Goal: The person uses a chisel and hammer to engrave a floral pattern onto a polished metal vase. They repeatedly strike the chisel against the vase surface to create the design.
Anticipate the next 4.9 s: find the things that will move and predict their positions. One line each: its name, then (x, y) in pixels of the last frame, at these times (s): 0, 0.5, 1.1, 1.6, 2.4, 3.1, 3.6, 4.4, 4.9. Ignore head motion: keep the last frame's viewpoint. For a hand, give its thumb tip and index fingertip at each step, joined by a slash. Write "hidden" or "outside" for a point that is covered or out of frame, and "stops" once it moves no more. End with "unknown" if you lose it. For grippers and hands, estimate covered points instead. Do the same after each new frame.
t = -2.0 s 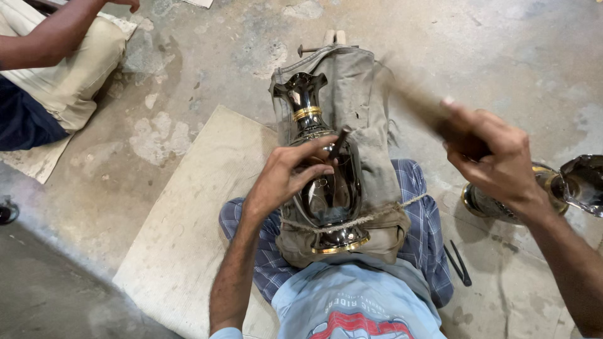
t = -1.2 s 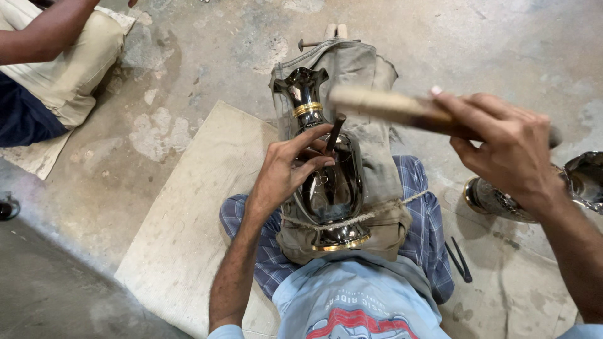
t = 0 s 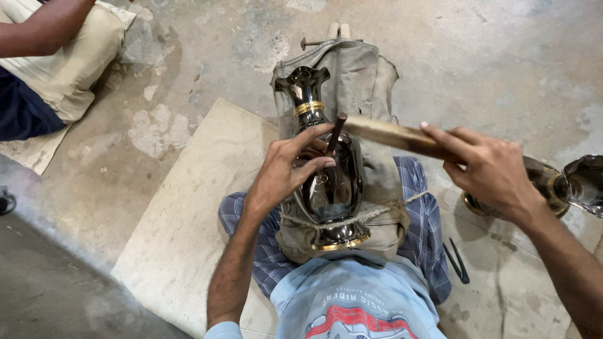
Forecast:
long wooden striking stick: (438, 146) (455, 101) (459, 115) (447, 131) (400, 56) (395, 78) (400, 76) (390, 75) (411, 83)
dark metal chisel: (334, 137) (338, 139) (339, 141) (328, 143) (302, 134) (304, 139) (302, 139) (302, 141) (316, 136)
left hand: (331, 164)/(333, 126) (330, 165)/(335, 128) (330, 166)/(337, 129) (328, 158)/(331, 126) (317, 152)/(296, 125) (322, 153)/(302, 130) (323, 155)/(299, 131) (324, 157)/(300, 135) (327, 158)/(311, 130)
right hand: (443, 162)/(429, 133) (453, 129)/(464, 85) (461, 135)/(468, 95) (457, 144)/(444, 115) (426, 70)/(397, 32) (389, 72)/(344, 66) (388, 72)/(344, 68) (388, 74)/(345, 60) (419, 84)/(374, 63)

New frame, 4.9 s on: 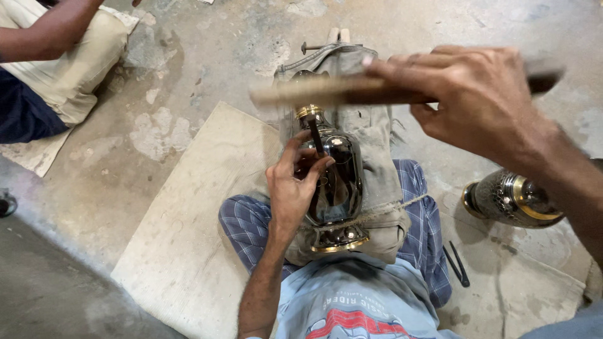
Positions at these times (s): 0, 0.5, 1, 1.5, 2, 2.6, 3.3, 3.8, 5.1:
long wooden striking stick: (410, 87) (425, 107) (456, 142) (479, 192) (425, 166) (444, 97) (435, 95) (441, 96) (392, 166)
dark metal chisel: (317, 139) (342, 140) (357, 150) (365, 175) (318, 141) (324, 140) (314, 140) (302, 146) (280, 123)
polished dark metal vase with gold bands: (327, 168) (327, 168) (327, 168) (327, 168) (327, 168) (327, 168) (327, 168) (327, 168) (336, 154)
left hand: (327, 161)/(311, 133) (338, 166)/(336, 131) (344, 172)/(356, 139) (339, 185)/(370, 167) (324, 163)/(313, 130) (327, 166)/(317, 133) (322, 163)/(310, 134) (319, 159)/(301, 137) (279, 114)/(302, 110)
right hand: (418, 88)/(373, 67) (443, 123)/(430, 88) (451, 157)/(463, 125) (455, 170)/(470, 158) (429, 180)/(418, 149) (449, 103)/(440, 79) (439, 99)/(404, 82) (442, 97)/(395, 87) (368, 196)/(373, 163)

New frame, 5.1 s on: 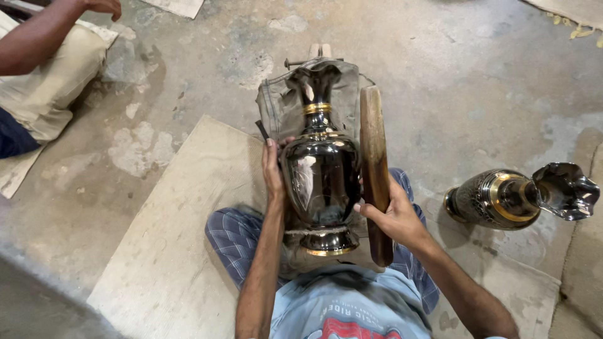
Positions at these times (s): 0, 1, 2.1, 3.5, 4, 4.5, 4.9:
long wooden striking stick: (376, 174) (383, 174) (407, 144) (419, 106) (411, 98) (405, 103) (403, 114)
dark metal chisel: (265, 135) (255, 144) (313, 137) (317, 140) (295, 151) (305, 146) (332, 141)
left hand: (263, 127)/(286, 122) (248, 139)/(272, 140) (316, 162)/(309, 123) (320, 161)/(315, 132) (314, 162)/(287, 139) (318, 162)/(303, 140) (323, 168)/(326, 136)
right hand: (354, 205)/(358, 173) (368, 207)/(363, 157) (407, 178)/(414, 147) (430, 119)/(402, 93) (409, 99)/(356, 85) (412, 108)/(368, 90) (425, 136)/(409, 96)

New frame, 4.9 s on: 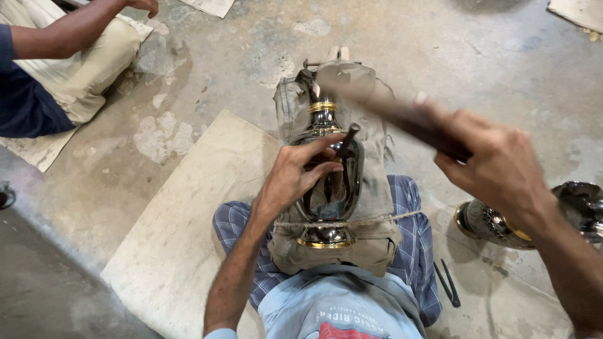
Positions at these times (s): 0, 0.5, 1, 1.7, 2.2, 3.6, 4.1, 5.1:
long wooden striking stick: (419, 122) (424, 161) (436, 134) (426, 115) (408, 93) (370, 105) (394, 106) (329, 133)
dark metal chisel: (346, 144) (346, 139) (352, 144) (352, 141) (338, 135) (302, 163) stops
left hand: (335, 170)/(340, 138) (336, 163)/(343, 129) (339, 164)/(353, 134) (341, 164)/(350, 131) (336, 160)/(335, 130) (323, 165)/(303, 158) (323, 165)/(302, 153) (320, 167)/(291, 152)
right hand: (441, 146)/(427, 105) (439, 173)/(421, 143) (448, 169)/(443, 134) (440, 155)/(434, 121) (431, 121)/(420, 93) (365, 118)/(333, 98) (378, 122)/(344, 100) (331, 134)/(275, 115)

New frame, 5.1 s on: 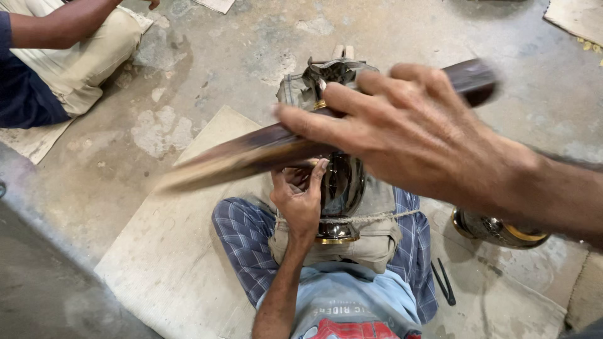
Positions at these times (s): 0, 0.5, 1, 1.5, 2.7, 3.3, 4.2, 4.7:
long wooden striking stick: (334, 130) (338, 107) (382, 81) (405, 89) (416, 132) (421, 108) (382, 107) (411, 106)
dark metal chisel: (301, 165) (300, 152) (316, 139) (335, 134) (336, 138) (337, 137) (304, 157) (304, 157)
left hand: (320, 165)/(292, 149) (322, 156)/(303, 146) (331, 156)/(316, 131) (335, 155)/(333, 126) (337, 161)/(332, 127) (335, 162)/(332, 131) (321, 167)/(303, 149) (322, 162)/(307, 151)
right hand: (336, 131)/(282, 110) (361, 103)/(315, 75) (421, 94)/(387, 60) (439, 119)/(422, 85) (427, 145)/(398, 119) (438, 121)/(410, 91) (387, 101)/(344, 87) (412, 112)/(369, 89)

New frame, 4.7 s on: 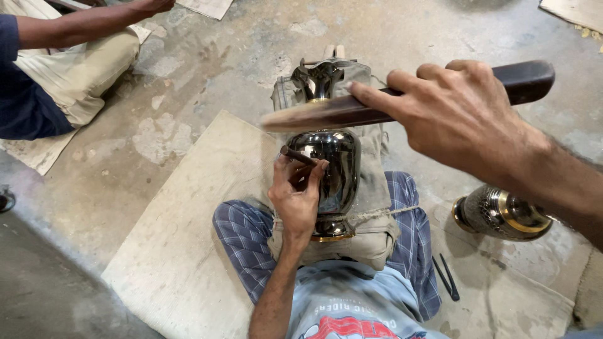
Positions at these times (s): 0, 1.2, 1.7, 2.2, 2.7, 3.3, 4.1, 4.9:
long wooden striking stick: (405, 102) (365, 102) (403, 100) (414, 101) (427, 118) (434, 130) (421, 192) (430, 145)
dark metal chisel: (301, 157) (309, 155) (316, 147) (320, 146) (327, 146) (348, 145) (367, 173) (356, 160)
left hand: (320, 162)/(304, 151) (324, 166)/(304, 146) (328, 164)/(312, 139) (330, 166)/(318, 138) (329, 168)/(324, 139) (337, 169)/(344, 139) (342, 184)/(371, 162) (334, 175)/(358, 152)
right hand: (406, 108)/(362, 87) (400, 108)/(360, 76) (430, 116)/(404, 73) (438, 121)/(411, 74) (442, 127)/(409, 99) (439, 153)/(439, 115) (423, 202)/(430, 182) (409, 201)/(431, 175)

